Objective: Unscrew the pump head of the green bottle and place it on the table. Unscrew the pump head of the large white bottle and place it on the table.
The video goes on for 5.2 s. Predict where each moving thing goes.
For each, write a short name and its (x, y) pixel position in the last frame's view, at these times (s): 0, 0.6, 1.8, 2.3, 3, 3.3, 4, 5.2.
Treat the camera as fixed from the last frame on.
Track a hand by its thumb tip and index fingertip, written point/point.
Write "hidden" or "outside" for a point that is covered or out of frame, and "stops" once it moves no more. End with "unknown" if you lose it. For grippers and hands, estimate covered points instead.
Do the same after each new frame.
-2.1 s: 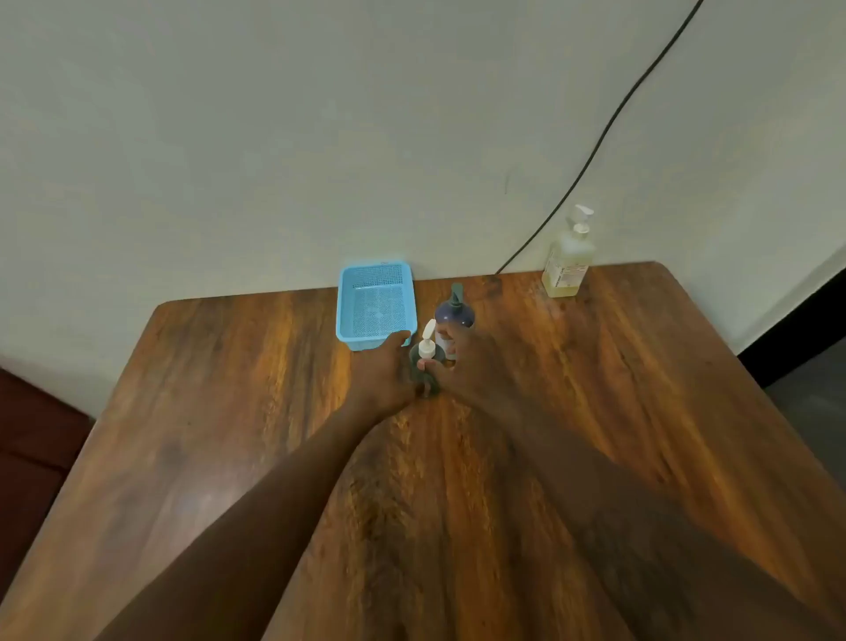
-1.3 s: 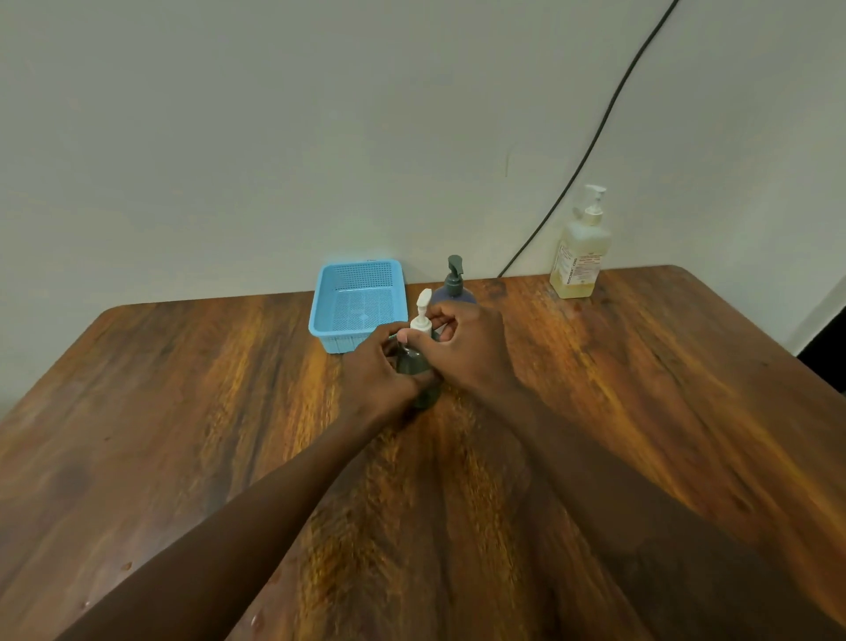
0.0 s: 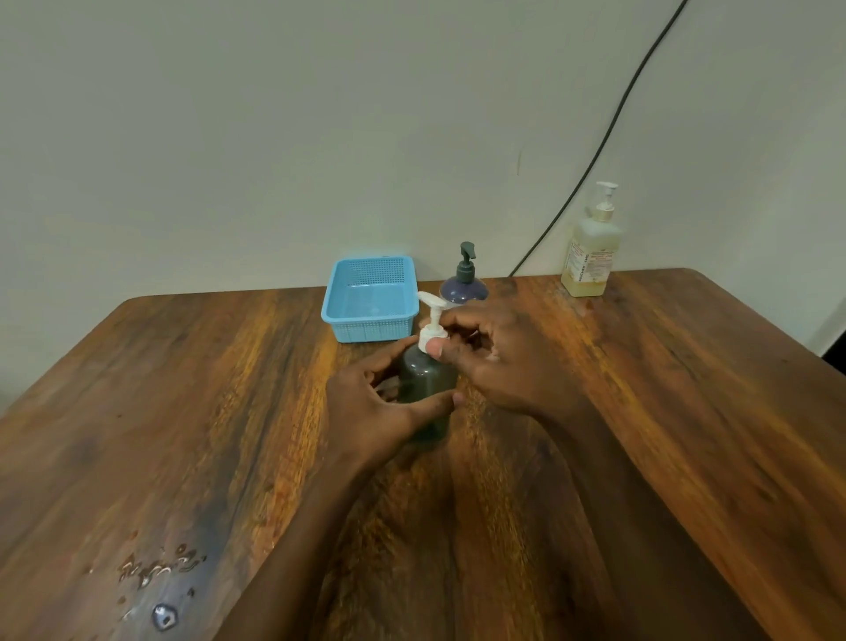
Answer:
dark green bottle: (426, 390) (426, 388) (422, 395) (416, 405) (396, 406) (392, 403) (394, 401) (370, 381)
small white pump head: (434, 333) (435, 336) (434, 331) (421, 340) (479, 282) (467, 332) (456, 411) (472, 410)
left hand: (458, 396)/(418, 329) (464, 401)/(421, 333) (459, 401)/(414, 334) (451, 412)/(407, 341) (424, 416)/(377, 352) (421, 412)/(374, 353) (429, 413)/(371, 343) (617, 249)/(575, 217)
right hand: (436, 340)/(430, 310) (425, 348)/(424, 333) (419, 345)/(445, 292) (406, 355)/(430, 303) (479, 297)/(498, 248) (463, 344)/(470, 313) (446, 420)/(453, 398) (594, 261)/(628, 246)

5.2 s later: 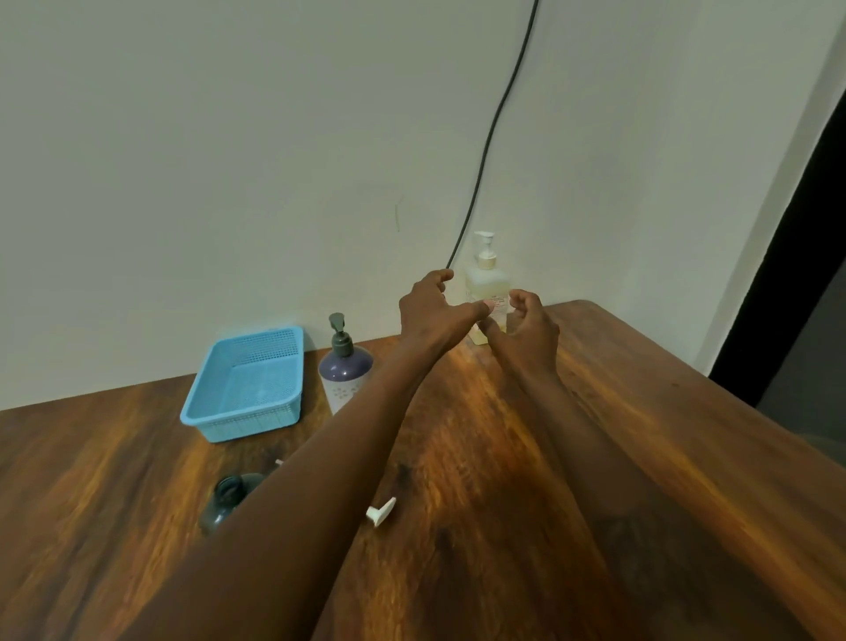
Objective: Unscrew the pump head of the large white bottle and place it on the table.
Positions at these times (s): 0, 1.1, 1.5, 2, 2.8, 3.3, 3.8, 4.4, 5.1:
large white labelled bottle: (488, 301) (484, 335) (419, 370) (243, 478) (144, 587) (120, 592) (136, 581) (146, 587) (139, 611)
white pump head with cream collar and long tube: (486, 258) (479, 279) (405, 279) (180, 352) (35, 454) outside (14, 461) outside (183, 275)
left hand: (492, 303)/(451, 272) (483, 303)/(442, 282) (437, 333)/(406, 307) (246, 434)/(239, 367) (113, 578)/(168, 457) (90, 588)/(149, 457) (120, 574)/(157, 443) (146, 583)/(169, 456) (144, 610)/(169, 469)
right hand: (478, 313)/(510, 293) (460, 326)/(505, 304) (390, 365)/(446, 316) (195, 484)/(277, 373) (84, 441)/(105, 414) (71, 432)/(95, 317) (103, 430)/(140, 274) (132, 369)/(132, 255) (251, 253)/(262, 225)

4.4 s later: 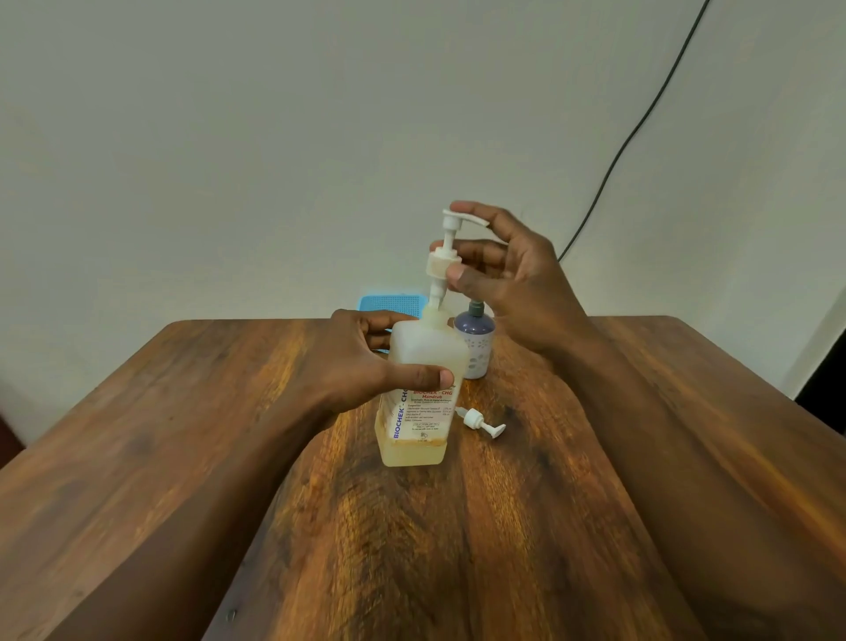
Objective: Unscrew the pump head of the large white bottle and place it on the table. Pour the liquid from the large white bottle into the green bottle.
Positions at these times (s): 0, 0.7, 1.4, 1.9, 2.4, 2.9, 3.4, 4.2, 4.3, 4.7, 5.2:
dark green bottle: (425, 419) (425, 419) (425, 419) (425, 419) (425, 419) (425, 419) (414, 413) (423, 409) (428, 410) (438, 405) (450, 417)
large white labelled bottle: (422, 391) (406, 409) (436, 438) (461, 441) (389, 454) (362, 454) (352, 445) (336, 421) (337, 417) (340, 410) (352, 416)
white pump head with cream collar and long tube: (444, 263) (527, 219) (578, 362) (565, 424) (559, 431) (541, 424) (566, 420) stops
left hand: (446, 376)/(426, 331) (435, 394)/(411, 344) (465, 430)/(440, 379) (485, 438)/(457, 381) (403, 458)/(383, 389) (377, 456)/(355, 390) (365, 439)/(342, 386) (367, 421)/(348, 357) (369, 415)/(354, 350) (384, 424)/(370, 346) (398, 434)/(389, 351)
right hand: (451, 270)/(457, 212) (526, 218)/(522, 205) (568, 368)/(586, 356) (553, 422)/(568, 420) (538, 435)/(561, 429) (509, 418)/(540, 397) (401, 413)/(425, 365) (396, 425)/(420, 352) (400, 425)/(421, 353) (410, 426)/(430, 351) (426, 441)/(441, 362)

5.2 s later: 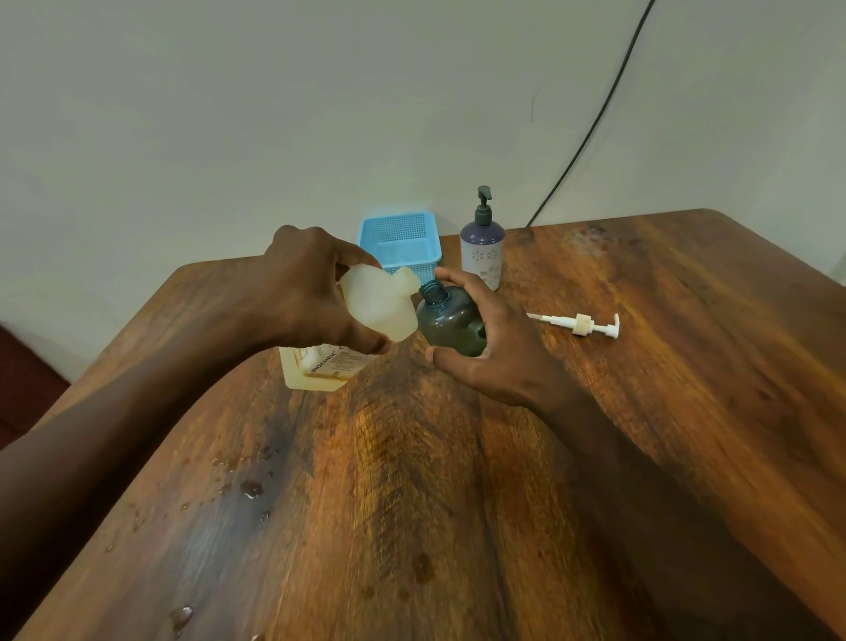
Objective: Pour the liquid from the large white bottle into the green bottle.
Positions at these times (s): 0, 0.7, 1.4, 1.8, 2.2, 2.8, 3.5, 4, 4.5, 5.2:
dark green bottle: (452, 325) (456, 334) (464, 338) (465, 339) (467, 338) (468, 338) (469, 343) (467, 345) (457, 348) (451, 349)
large white labelled bottle: (348, 330) (349, 329) (358, 320) (356, 318) (356, 315) (356, 315) (351, 315) (344, 317) (332, 321) (323, 321)
left hand: (395, 344)/(383, 262) (394, 342)/(392, 266) (404, 335)/(410, 257) (405, 331)/(415, 252) (407, 329)/(416, 252) (405, 332)/(415, 254) (402, 332)/(417, 250) (398, 339)/(417, 253) (388, 341)/(405, 252) (381, 342)/(402, 256)
right hand: (429, 352)/(440, 270) (434, 360)/(444, 282) (440, 359)/(452, 292) (442, 359)/(453, 292) (442, 358)/(453, 291) (442, 359)/(453, 291) (442, 363)/(452, 296) (441, 367)/(448, 293) (433, 372)/(439, 297) (426, 371)/(431, 298)

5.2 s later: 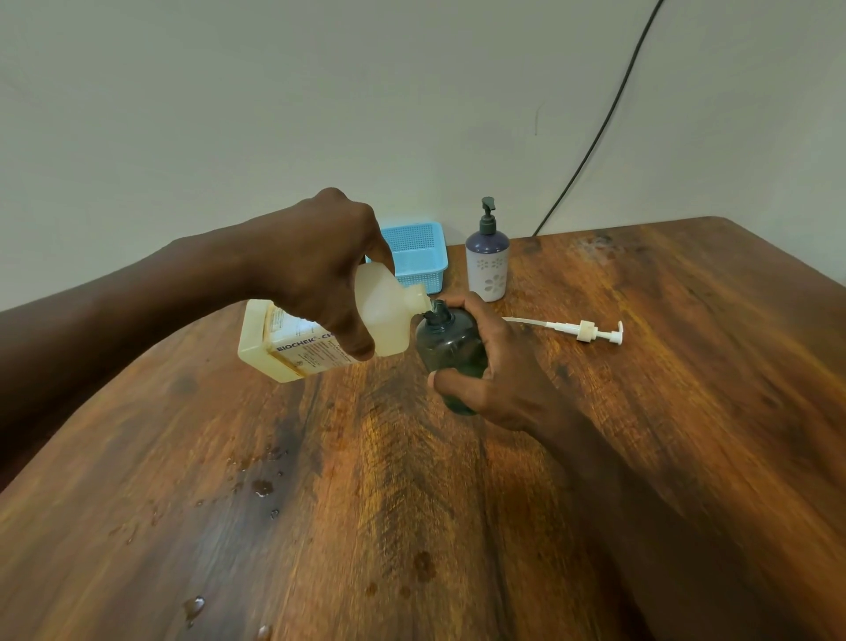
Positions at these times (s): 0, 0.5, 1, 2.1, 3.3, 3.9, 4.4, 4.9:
dark green bottle: (451, 353) (448, 356) (443, 358) (438, 362) stops
large white labelled bottle: (330, 326) (326, 330) (317, 330) (310, 333) stops
left hand: (384, 346)/(406, 265) (379, 350)/(402, 271) (372, 352)/(395, 273) (366, 358)/(390, 279) stops
right hand: (428, 375)/(434, 305) (426, 379)/(430, 306) (422, 381)/(424, 308) (417, 386)/(417, 314) stops

